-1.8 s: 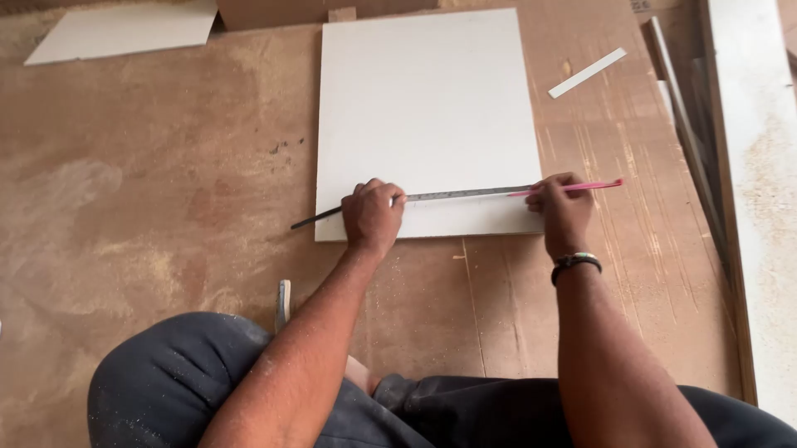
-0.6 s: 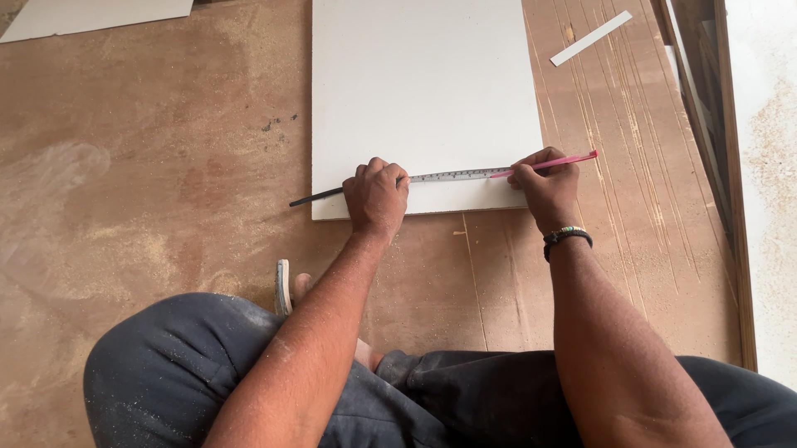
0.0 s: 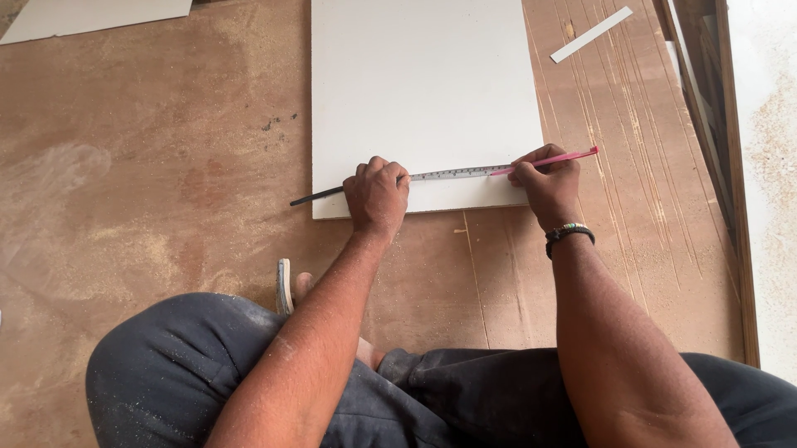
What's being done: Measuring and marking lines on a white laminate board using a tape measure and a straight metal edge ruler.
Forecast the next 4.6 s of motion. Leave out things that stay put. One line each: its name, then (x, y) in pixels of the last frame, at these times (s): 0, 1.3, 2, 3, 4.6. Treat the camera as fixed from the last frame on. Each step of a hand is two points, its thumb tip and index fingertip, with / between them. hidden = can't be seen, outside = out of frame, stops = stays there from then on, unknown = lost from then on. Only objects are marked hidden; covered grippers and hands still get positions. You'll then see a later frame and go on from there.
white and blue tape measure: (381, 182) (373, 184) (327, 198) hidden (302, 242)
pink pen: (545, 162) (562, 172) (608, 176) outside (735, 189)
left hand: (408, 180)/(403, 181) (405, 180)/(400, 181) (354, 194)/(353, 195) (350, 193)/(323, 198) (439, 147)/(422, 148)
right hand: (521, 167)/(523, 164) (559, 154)/(552, 141) (585, 151)/(580, 146) outside (673, 178)/(669, 195)

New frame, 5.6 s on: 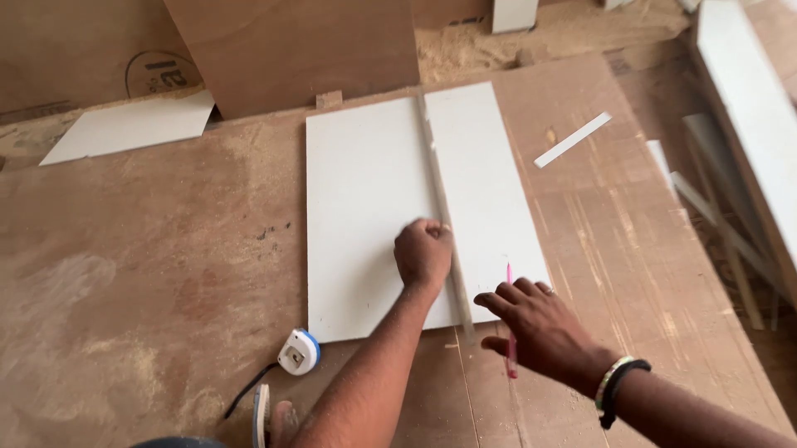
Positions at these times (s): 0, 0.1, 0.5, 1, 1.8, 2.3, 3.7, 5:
pink pen: (511, 324) (501, 326) (476, 328) (488, 325) (510, 315) (512, 314) (507, 310) (502, 306)
long thin straightedge strip: (445, 214) (446, 214) (428, 218) (435, 219) (436, 216) (436, 210) (437, 209) (436, 203)
left hand: (443, 225)/(435, 230) (445, 218)/(425, 214) (442, 179)/(426, 167) (444, 177)/(430, 169) (455, 172)/(444, 171) (455, 171)/(442, 167) (452, 170)/(439, 163) (455, 231)/(437, 150)
right hand: (483, 351)/(476, 298) (479, 351)/(469, 303) (457, 346)/(440, 316) (463, 351)/(454, 316) (487, 339)/(485, 304) (487, 342)/(484, 301) (478, 330)/(472, 299) (473, 327)/(469, 296)

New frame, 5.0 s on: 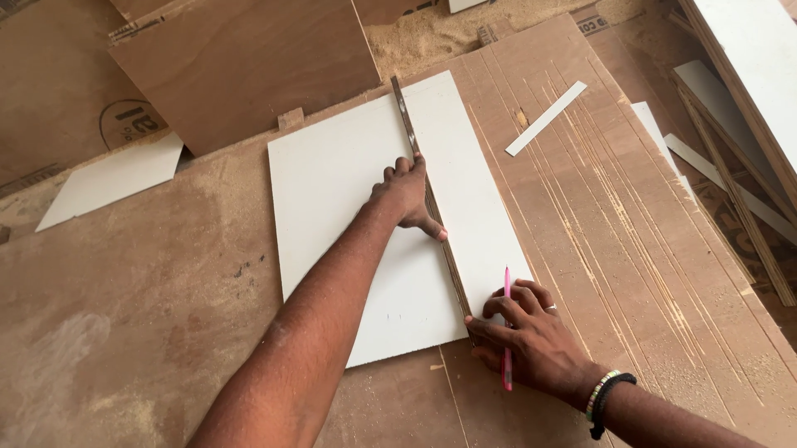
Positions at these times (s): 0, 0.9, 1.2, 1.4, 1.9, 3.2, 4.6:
pink pen: (507, 329) (509, 291) (509, 284) (510, 286) (526, 175) (437, 87) outside
long thin straightedge strip: (432, 207) (442, 220) (445, 220) (446, 220) (441, 204) (433, 197) (208, 288)
left hand: (445, 244)/(413, 154) (458, 246)/(424, 162) (459, 246)/(426, 161) (459, 246)/(427, 162) (461, 240)/(430, 152) (460, 237)/(425, 155) (206, 311)/(197, 303)
right hand: (477, 356)/(467, 322) (495, 297)/(493, 291) (496, 294)/(494, 291) (497, 295)/(496, 297) (517, 180)/(507, 180) (434, 80)/(434, 89) outside

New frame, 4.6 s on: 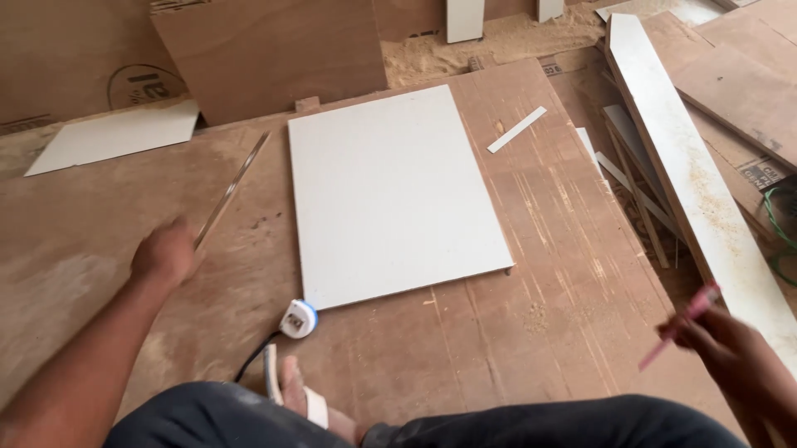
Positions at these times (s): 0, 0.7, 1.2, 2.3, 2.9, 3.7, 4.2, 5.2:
white and blue tape measure: (298, 319) (300, 314) (420, 337) (326, 272) (327, 272) (329, 271) (328, 266) (306, 267)
pink pen: (679, 325) (482, 343) (435, 301) (480, 214) (482, 213) (486, 214) (485, 204) (539, 209)
long thin straightedge strip: (214, 218) (205, 290) stops
left hand: (194, 247)/(185, 239) (303, 342)/(279, 310) (420, 370)/(419, 326) (342, 271)/(335, 272) (345, 269)/(337, 270) (346, 269)/(338, 268) (343, 263)/(337, 266) (314, 271)/(315, 271)
right hand: (677, 324)/(669, 326) (493, 340)/(500, 343) (426, 341)/(424, 325) (475, 235)/(478, 236) (475, 232)/(482, 233) (478, 231)/(486, 232) (479, 223)/(482, 224) (529, 230)/(533, 229)

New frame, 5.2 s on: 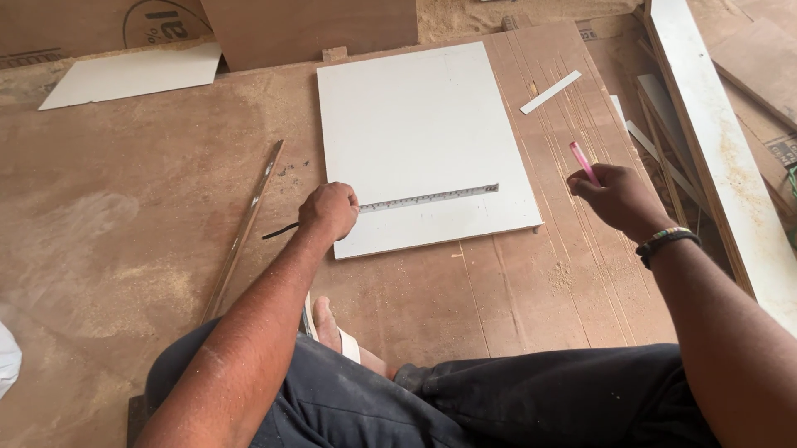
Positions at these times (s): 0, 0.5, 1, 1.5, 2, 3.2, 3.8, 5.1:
white and blue tape measure: (339, 209) (332, 222) (334, 221) (324, 196) (322, 218) (389, 214) (360, 213) (348, 218)
pink pen: (585, 165) (571, 170) (571, 170) (574, 170) (574, 174) (526, 184) (490, 182) (471, 188)
left hand: (351, 211)/(353, 211) (342, 225)/(346, 225) (344, 225)/(348, 226) (342, 200)/(342, 200) (342, 218)/(339, 218) (399, 208)/(398, 214) (377, 212)/(373, 213) (366, 218)/(361, 218)
right hand: (574, 185)/(575, 186) (560, 186)/(564, 188) (561, 187)/(564, 190) (563, 190)/(565, 192) (563, 195)/(566, 196) (518, 195)/(523, 202) (486, 197)/(491, 200) (468, 198)/(473, 202)

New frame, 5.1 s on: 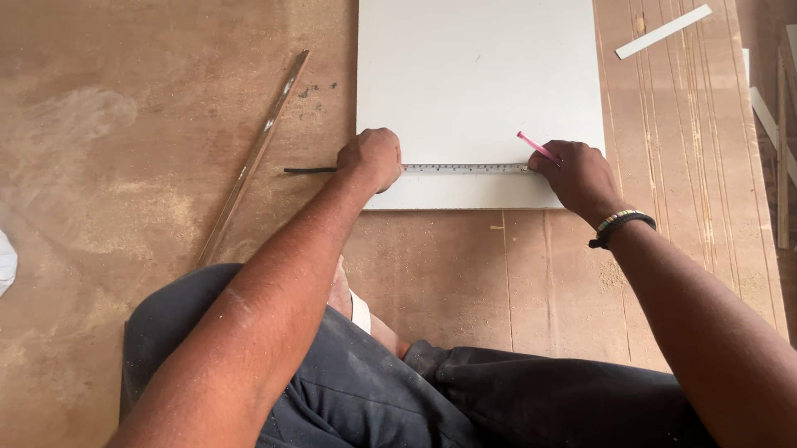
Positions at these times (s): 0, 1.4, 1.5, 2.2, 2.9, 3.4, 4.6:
white and blue tape measure: (379, 167) (382, 169) (381, 168) (383, 168) (383, 168) (412, 170) (395, 165)
pink pen: (539, 148) (551, 177) (547, 175) (540, 177) (601, 167) (637, 185) (616, 186)
left hand: (400, 169)/(394, 169) (391, 165)/(386, 167) (389, 166)/(387, 167) (394, 165)/(385, 166) (394, 166)/(391, 170) (427, 165)/(426, 170) (408, 159)/(409, 168)
right hand: (533, 161)/(537, 166) (525, 175)/(515, 169) (523, 176)/(512, 169) (514, 178)/(505, 174) (569, 160)/(555, 153) (613, 169)/(611, 160) (605, 167)/(608, 162)

